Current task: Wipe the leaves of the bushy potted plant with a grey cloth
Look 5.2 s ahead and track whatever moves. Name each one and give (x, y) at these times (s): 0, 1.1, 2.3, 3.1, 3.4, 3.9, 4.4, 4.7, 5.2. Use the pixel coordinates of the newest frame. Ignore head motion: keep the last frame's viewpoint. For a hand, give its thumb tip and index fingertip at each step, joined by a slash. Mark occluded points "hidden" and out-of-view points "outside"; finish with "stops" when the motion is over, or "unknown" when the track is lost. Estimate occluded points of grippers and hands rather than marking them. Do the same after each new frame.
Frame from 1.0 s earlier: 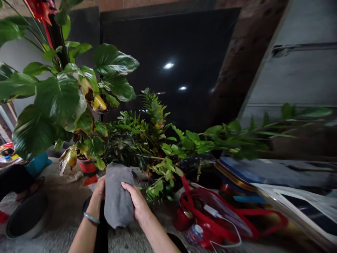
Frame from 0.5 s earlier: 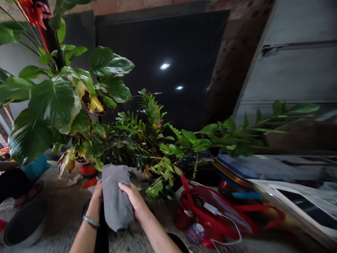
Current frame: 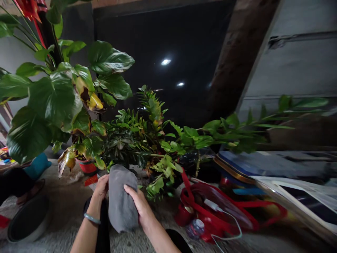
grey cloth: (123, 197) (125, 187) (125, 162) (119, 182) (126, 156) (129, 161) (128, 164) (127, 184) (134, 217)
right hand: (125, 182)/(122, 184) (128, 173)/(126, 172) (129, 159)/(128, 157) (120, 173)/(119, 172) (129, 158)/(129, 155) (135, 159)/(133, 158) (133, 160)/(132, 158) (132, 175)/(132, 174) (141, 224)/(143, 218)

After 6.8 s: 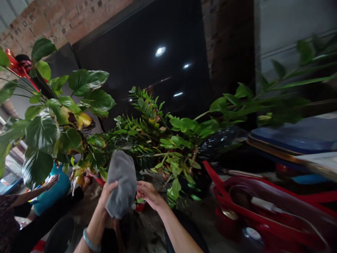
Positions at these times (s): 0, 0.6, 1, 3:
grey cloth: (122, 184) (123, 196) (110, 179) (124, 218)
left hand: (118, 180)/(118, 178) (118, 185)/(121, 187) (106, 182)/(109, 180) (119, 209)/(121, 207)
right hand: (135, 185)/(135, 186) (138, 189)/(140, 191) (140, 183)/(142, 184) (141, 199)/(141, 199)

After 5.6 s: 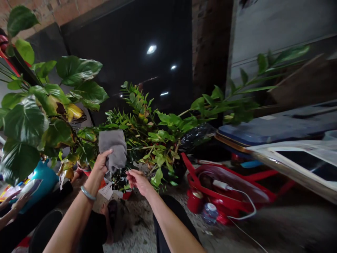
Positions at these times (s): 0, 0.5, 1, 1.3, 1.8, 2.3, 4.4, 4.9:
grey cloth: hidden (110, 141) (114, 143) (119, 172) (118, 176) (118, 183) (110, 161) (119, 164)

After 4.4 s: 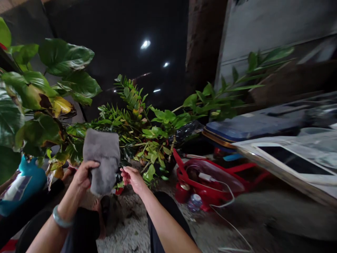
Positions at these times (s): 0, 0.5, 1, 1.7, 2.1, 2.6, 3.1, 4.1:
grey cloth: (102, 160) (112, 163) (115, 169) (109, 138) (104, 143) (98, 155) (104, 159) (116, 168)
left hand: (99, 165)/(98, 159) (107, 165)/(106, 158) (110, 173)/(112, 164) (109, 145)/(105, 142) (102, 151)/(100, 147) (95, 162)/(93, 155) unknown

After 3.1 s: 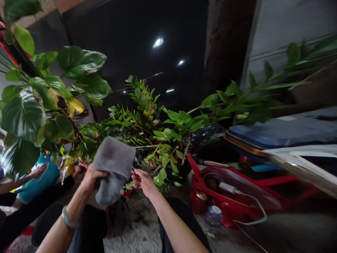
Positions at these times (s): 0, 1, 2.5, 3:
grey cloth: (114, 159) (125, 169) (109, 180) (107, 177)

